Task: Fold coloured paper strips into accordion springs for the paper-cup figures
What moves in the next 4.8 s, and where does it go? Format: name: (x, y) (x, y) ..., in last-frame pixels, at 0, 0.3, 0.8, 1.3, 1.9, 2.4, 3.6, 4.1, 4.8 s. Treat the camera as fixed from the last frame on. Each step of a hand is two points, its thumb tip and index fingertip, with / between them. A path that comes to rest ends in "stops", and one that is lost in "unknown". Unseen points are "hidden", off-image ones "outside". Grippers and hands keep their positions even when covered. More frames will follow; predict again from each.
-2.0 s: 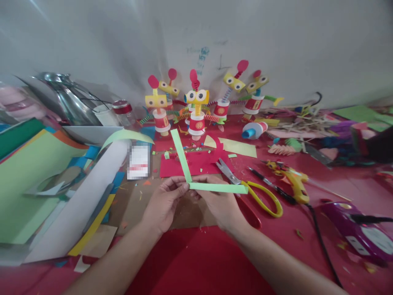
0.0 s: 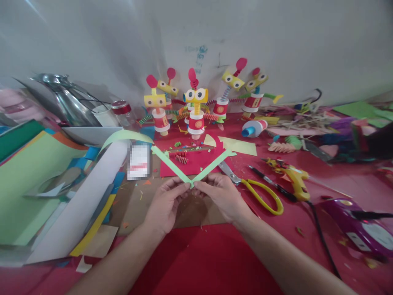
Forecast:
right hand: (195, 183)/(195, 186) (196, 184)/(196, 185) (193, 180)/(192, 184) (193, 180)/(193, 184) (190, 186)/(189, 180) (192, 183)/(192, 186) (193, 180)/(189, 182) (193, 179)/(192, 184) (194, 182)/(196, 186)

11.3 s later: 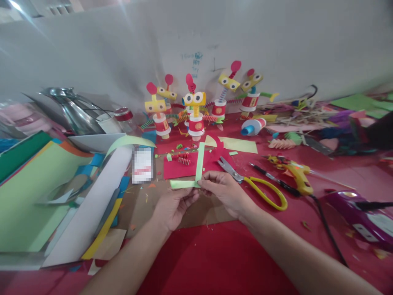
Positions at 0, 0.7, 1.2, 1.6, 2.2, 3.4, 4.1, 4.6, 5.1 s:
right hand: (198, 181)/(202, 187) (196, 185)/(194, 181) (196, 180)/(194, 184) (198, 180)/(199, 188) (196, 181)/(194, 187) (198, 185)/(201, 188) (196, 182)/(191, 180) (196, 182)/(196, 185) (197, 178)/(195, 184)

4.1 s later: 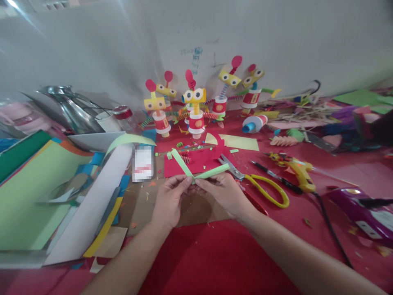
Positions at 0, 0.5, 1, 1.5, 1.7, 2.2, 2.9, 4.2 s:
right hand: (196, 180)/(191, 178) (197, 180)/(196, 183) (198, 176)/(196, 182) (199, 177)/(199, 181) (198, 177)/(197, 181) (196, 181)/(196, 187) (198, 178)/(196, 179) (199, 180)/(197, 183)

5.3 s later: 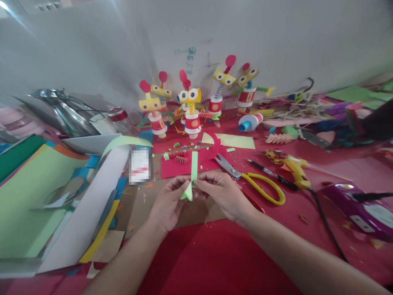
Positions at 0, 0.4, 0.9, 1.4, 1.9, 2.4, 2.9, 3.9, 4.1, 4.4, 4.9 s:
right hand: (192, 180)/(191, 186) (193, 181)/(193, 190) (192, 183)/(189, 182) (193, 181)/(194, 186) (196, 179)/(195, 183) (192, 181)/(192, 186) (192, 183)/(198, 195) (194, 182)/(195, 183) (196, 179)/(200, 180) (195, 180)/(200, 181) (194, 181)/(194, 181)

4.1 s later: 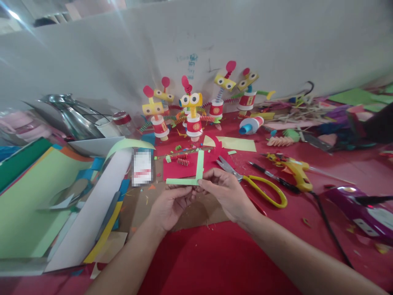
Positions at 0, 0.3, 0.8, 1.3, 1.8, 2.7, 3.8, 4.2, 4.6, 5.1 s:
left hand: (193, 186)/(192, 177) (194, 187)/(191, 182) (195, 184)/(195, 183) (191, 181)/(189, 181) (193, 183)/(193, 182) (192, 183)/(190, 188) (194, 187)/(191, 186) (191, 183)/(188, 181) stops
right hand: (198, 181)/(202, 183) (197, 182)/(201, 183) (196, 183)/(195, 183) (196, 182)/(193, 179) (196, 179)/(195, 184) (196, 181)/(195, 182) (194, 187)/(192, 182) (194, 188)/(190, 177) (197, 181)/(195, 180) (196, 182)/(192, 179)

